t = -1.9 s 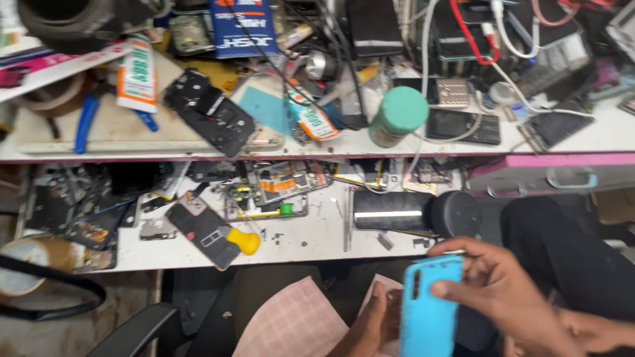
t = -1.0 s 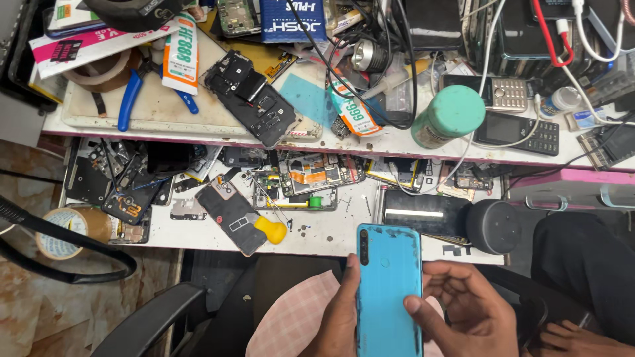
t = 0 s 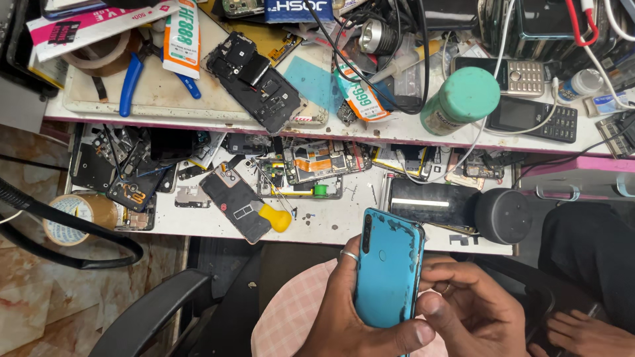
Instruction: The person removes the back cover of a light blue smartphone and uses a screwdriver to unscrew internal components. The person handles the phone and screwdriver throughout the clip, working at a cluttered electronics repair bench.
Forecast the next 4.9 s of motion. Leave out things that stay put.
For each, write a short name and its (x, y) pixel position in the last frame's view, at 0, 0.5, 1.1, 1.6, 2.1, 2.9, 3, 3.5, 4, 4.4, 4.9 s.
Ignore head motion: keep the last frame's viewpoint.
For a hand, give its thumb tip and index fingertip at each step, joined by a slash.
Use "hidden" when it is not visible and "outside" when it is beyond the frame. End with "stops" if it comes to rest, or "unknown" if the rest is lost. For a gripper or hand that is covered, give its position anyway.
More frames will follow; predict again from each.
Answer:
light blue phone back cover: (387, 278) (387, 273) (385, 273) (374, 278) (374, 282) (385, 275) (385, 275) (382, 279) (404, 300) (389, 291) (380, 259)
smartphone body with blue frame: (390, 278) (389, 273) (390, 275) (398, 286) (402, 287) (418, 274) (420, 274) (416, 285) (404, 300) (389, 291) (379, 259)
left hand: (426, 323)/(398, 240) (411, 316)/(389, 232) (404, 320)/(404, 241) (392, 322)/(394, 242) (389, 319)/(382, 240) (409, 320)/(387, 226) (408, 323)/(389, 226) (393, 326)/(388, 233) (387, 267)/(397, 245) (326, 222)/(414, 230) (310, 195)/(398, 209)
right hand: (431, 297)/(427, 276) (425, 288)/(431, 241) (414, 295)/(423, 243) (412, 289)/(423, 245) (416, 276)/(428, 230) (408, 284)/(413, 236) (412, 286)/(413, 245) (410, 286)/(410, 243) (423, 297)/(416, 250) (429, 266)/(423, 249) (414, 291)/(429, 229)

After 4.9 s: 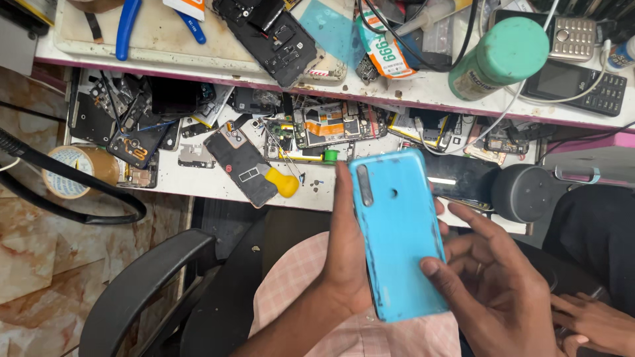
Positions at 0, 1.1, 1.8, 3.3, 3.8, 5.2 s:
light blue phone back cover: (400, 236) (389, 214) (404, 244) (332, 211) (410, 196) (381, 176)
smartphone body with blue frame: (400, 236) (397, 216) (404, 231) (359, 214) (360, 211) (308, 235)
left hand: (329, 164)/(426, 184) (317, 159)/(400, 159) (345, 161)/(419, 172) (307, 161)/(345, 162) (312, 155)/(350, 155) (258, 164)/(319, 185)
right hand: (432, 270)/(454, 208) (417, 282)/(431, 243) (411, 263)/(430, 241) (360, 270)/(361, 256) (367, 263)/(369, 263) (343, 201)/(354, 181)

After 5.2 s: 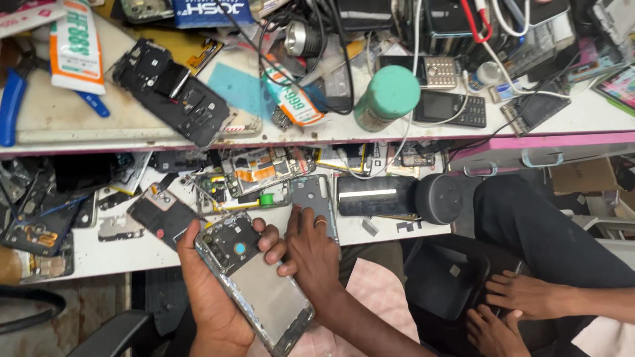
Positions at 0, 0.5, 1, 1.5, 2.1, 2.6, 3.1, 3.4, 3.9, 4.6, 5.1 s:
smartphone body with blue frame: (255, 283) (262, 275) (269, 271) (279, 274) (310, 277) (322, 281) (313, 287) (303, 292) (316, 288) (310, 288) (290, 273)
left hand: (191, 223)/(257, 231) (197, 217)/(267, 226) (200, 212)/(281, 216) (202, 217)/(296, 213) (241, 205)/(333, 215) (250, 200)/(345, 216) (237, 204)/(337, 220) (223, 207)/(324, 223) (234, 196)/(334, 212) (234, 197)/(331, 212) (244, 202)/(311, 221)
right hand: (290, 235)/(297, 214) (283, 238)/(292, 200) (321, 235)/(318, 230) (359, 226)/(352, 219) (369, 243)/(365, 238) (383, 246)/(376, 240) (418, 249)/(408, 239) (521, 255)/(506, 249) outside (522, 288)/(479, 256) (350, 234)/(351, 230)

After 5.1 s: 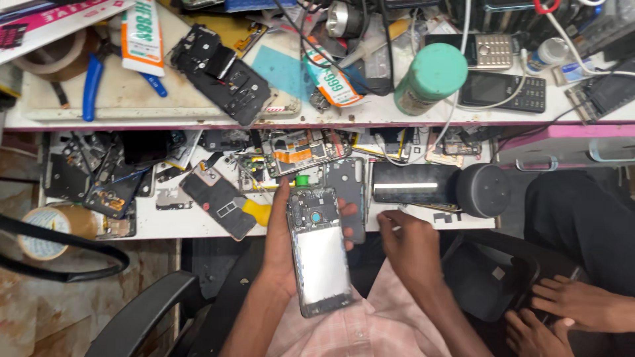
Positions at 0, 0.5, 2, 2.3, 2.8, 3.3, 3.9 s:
light blue phone back cover: (346, 198) (346, 198) (346, 198) (346, 198) (346, 198) (346, 198) (361, 210)
smartphone body with blue frame: (319, 251) (311, 242) (313, 260) (311, 262) (322, 249) (318, 252) (319, 255)
slim silver precision screwdriver: (369, 196) (369, 196) (370, 192) (375, 196) (438, 185) (388, 214) (407, 211)
left hand: (279, 179)/(342, 202) (274, 183)/(323, 195) (269, 192)/(320, 207) (266, 194)/(315, 206) (286, 187)/(334, 201) (285, 188)/(333, 203) (287, 190)/(332, 194)
right hand: (382, 220)/(384, 217) (368, 209)/(373, 213) (370, 211)/(380, 213) (384, 207)/(385, 209) (459, 182)/(452, 183) (368, 208)/(371, 210) (380, 207)/(381, 215)

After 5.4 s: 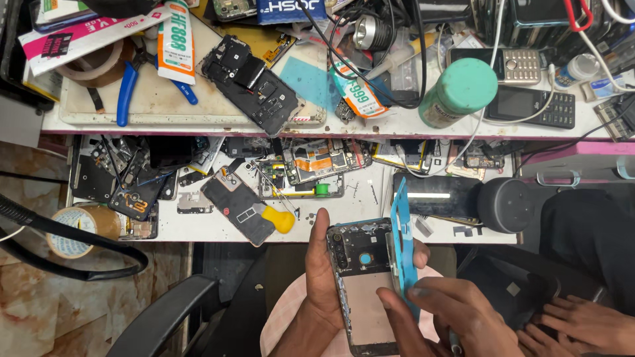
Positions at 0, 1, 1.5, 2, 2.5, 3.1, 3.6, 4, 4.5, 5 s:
light blue phone back cover: (403, 248) (417, 247) (391, 257) (367, 251) (366, 251) (367, 252) (355, 245) (342, 229) (318, 238) (326, 243)
smartphone body with blue frame: (367, 290) (359, 311) (362, 313) (357, 326) (359, 326) (358, 328) (360, 314) (366, 303) (375, 292) (377, 301)
slim silver precision screwdriver: (454, 342) (519, 275) (506, 256) (480, 243) (479, 242) (479, 241) (503, 253) (491, 289) (454, 312) (467, 252)
left hand: (315, 212)/(402, 219) (301, 249)/(384, 235) (328, 233)/(395, 245) (351, 232)/(390, 246) (353, 234)/(390, 246) (352, 239)/(388, 249) (339, 230)/(372, 229) (330, 221)/(368, 219) (352, 221)/(367, 228) (365, 227)/(379, 237)
right hand: (393, 307)/(425, 288) (465, 241)/(475, 224) (451, 230)/(455, 208) (429, 225)/(433, 207) (427, 224)/(432, 207) (435, 221)/(433, 210) (466, 232)/(460, 223) (444, 274)/(437, 266) (403, 285)/(401, 278) (420, 215)/(423, 207)

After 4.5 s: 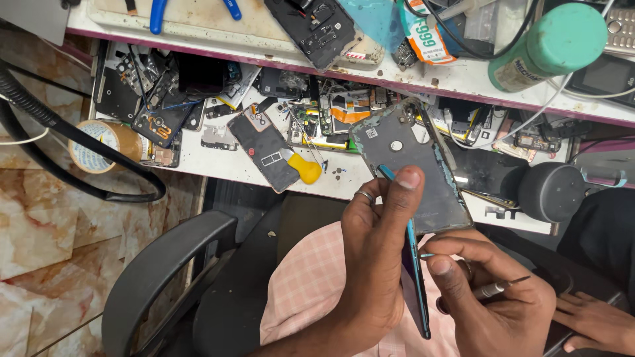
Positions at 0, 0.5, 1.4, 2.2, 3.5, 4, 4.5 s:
light blue phone back cover: (412, 171) (421, 179) (424, 184) (424, 190) (422, 193) (425, 195) (417, 195)
smartphone body with blue frame: (413, 256) (412, 265) (410, 271) (404, 273) (403, 278) (403, 276) (390, 275)
slim silver precision screwdriver: (488, 291) (525, 231) (508, 208) (505, 201) (502, 202) (501, 201) (493, 212)
left hand: (404, 176)/(411, 189) (416, 186)/(422, 201) (410, 187)/(434, 201) (399, 199)/(418, 201) (408, 203)/(426, 209) (412, 202)/(426, 211) (396, 201)/(412, 210)
right hand: (435, 255)/(433, 248) (476, 183)/(481, 175) (465, 167)/(474, 157) (456, 174)/(459, 172) (450, 187)/(449, 175) (452, 177)/(451, 180) (442, 189)/(444, 178)

